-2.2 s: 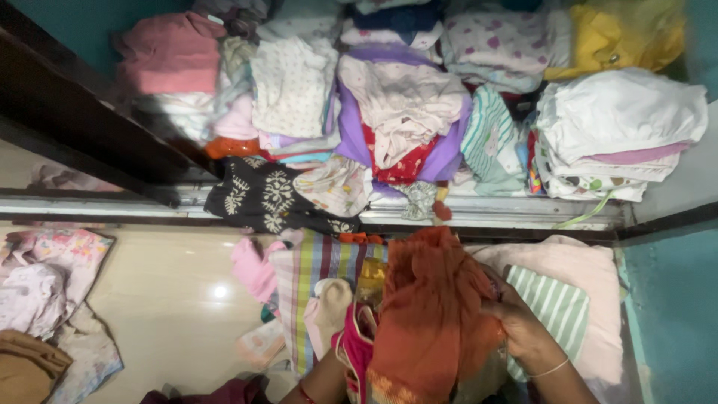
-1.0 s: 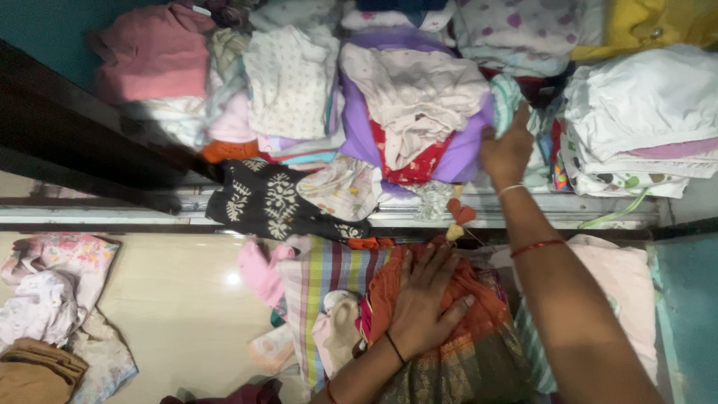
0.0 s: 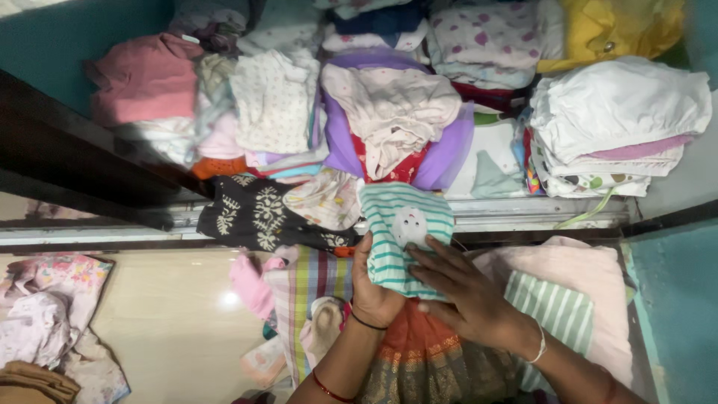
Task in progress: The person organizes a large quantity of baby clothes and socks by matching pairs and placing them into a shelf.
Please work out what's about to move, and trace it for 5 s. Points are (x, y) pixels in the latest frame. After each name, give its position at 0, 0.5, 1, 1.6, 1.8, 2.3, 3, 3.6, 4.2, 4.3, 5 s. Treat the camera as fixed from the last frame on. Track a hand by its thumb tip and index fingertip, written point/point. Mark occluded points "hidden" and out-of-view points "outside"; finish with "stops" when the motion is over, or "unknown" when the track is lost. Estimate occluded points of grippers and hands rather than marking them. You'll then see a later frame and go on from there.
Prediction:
teal and white striped baby garment: (406, 236) (462, 229) (461, 246) (569, 142) (572, 102) (539, 71) (491, 26) stops
small mint green cloth: (494, 178) (494, 178) (494, 178) (494, 178) (494, 178) (494, 178) (490, 168) (455, 237) (431, 269) (427, 270) (467, 303)
left hand: (366, 234)/(395, 221) (432, 264)/(436, 245) (418, 250)/(420, 212) (519, 217)/(504, 161) (534, 185)/(524, 118) (453, 137)/(440, 99) (464, 180)/(456, 151) (428, 242)/(439, 223) (393, 261)/(392, 266) (383, 262)/(382, 267) (453, 336)/(454, 303)
right hand: (423, 306)/(408, 264) (482, 240)/(456, 231) (486, 251)/(461, 233) (511, 172)/(537, 154) (520, 134)/(558, 114) (463, 60)/(476, 41) (493, 194)/(491, 189) (498, 217)/(478, 216) (463, 261)/(455, 260) (475, 262)/(467, 262) (475, 280)/(461, 270)

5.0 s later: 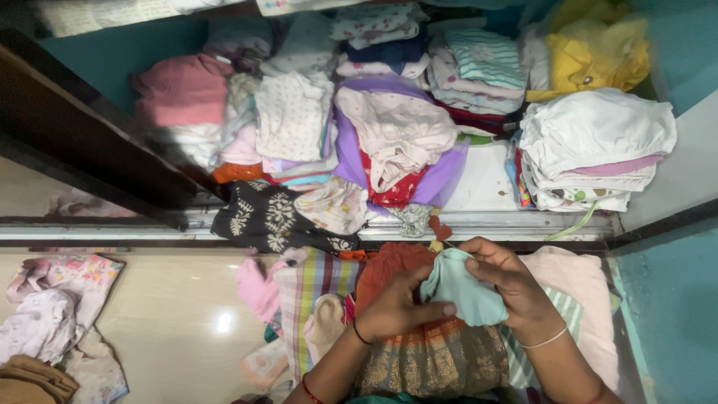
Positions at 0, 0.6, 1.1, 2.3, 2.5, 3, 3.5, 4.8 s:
small mint green cloth: (462, 290) (440, 267) (424, 270) (432, 274) (429, 263) (423, 274) (408, 268) (504, 81)
left hand: (450, 313)/(450, 287) (392, 256)/(401, 252) (380, 256)/(392, 250) (376, 252)/(394, 266) (375, 247)/(387, 257) (405, 257)/(412, 272) (405, 259)/(409, 255) (402, 167)/(376, 121)
right hand: (470, 263)/(457, 256) (494, 272)/(488, 261) (467, 265)/(463, 250) (475, 239)/(467, 222) (469, 242)/(468, 220) (425, 269)/(429, 231) (421, 273)/(426, 217) (524, 96)/(543, 57)

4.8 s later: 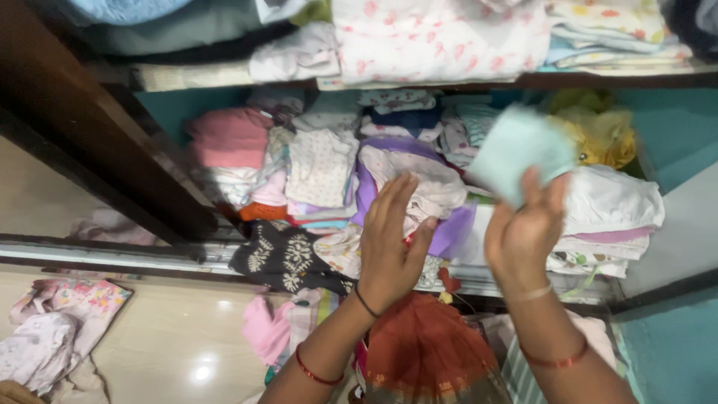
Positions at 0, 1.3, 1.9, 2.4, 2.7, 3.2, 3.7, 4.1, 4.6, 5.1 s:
orange skirt with gold border: (430, 359) (430, 359) (427, 373) (429, 370) (429, 373) (428, 373) (439, 366) (444, 357) (480, 281) (487, 277)
left hand: (432, 220)/(412, 180) (388, 289)/(376, 255) (423, 347)/(411, 312) (418, 315)/(402, 294) (419, 313)/(403, 293) (422, 315)/(410, 307) (425, 331)/(423, 327) (442, 354)/(438, 312) (411, 311)/(385, 258) (437, 374)/(449, 349)
right hand: (540, 170)/(554, 140) (393, 146)/(412, 122) (401, 371)/(396, 330) (412, 356)/(414, 332) (415, 352)/(416, 334) (424, 347)/(427, 327) (433, 353)/(463, 297) (445, 362)/(462, 305) (487, 285)/(551, 239) (499, 244)/(537, 198)

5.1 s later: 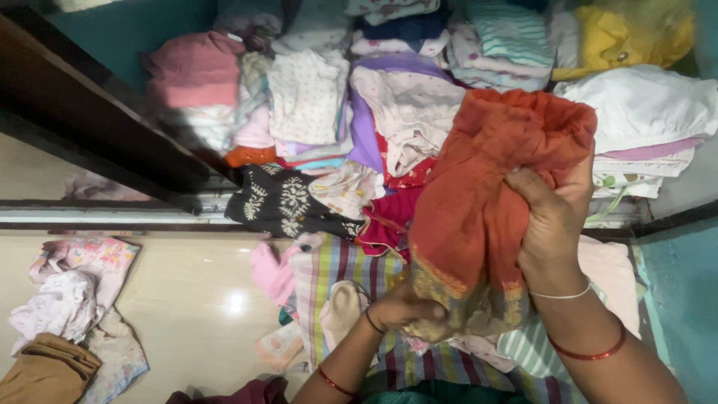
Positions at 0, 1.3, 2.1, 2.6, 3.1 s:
orange skirt with gold border: (494, 213) (536, 253) (498, 304) (531, 309) (585, 320)
magenta blouse with gold trim: (393, 222) (393, 222) (393, 222) (439, 211) (474, 223)
left hand: (439, 312)/(452, 284) (399, 254)/(423, 207) (422, 270)/(409, 251) (419, 212)/(406, 196) (439, 241)/(429, 236)
right hand: (509, 174)/(561, 109) (641, 190)/(640, 151) (545, 228)/(525, 218) (593, 235)/(551, 233) (571, 248)/(522, 242)

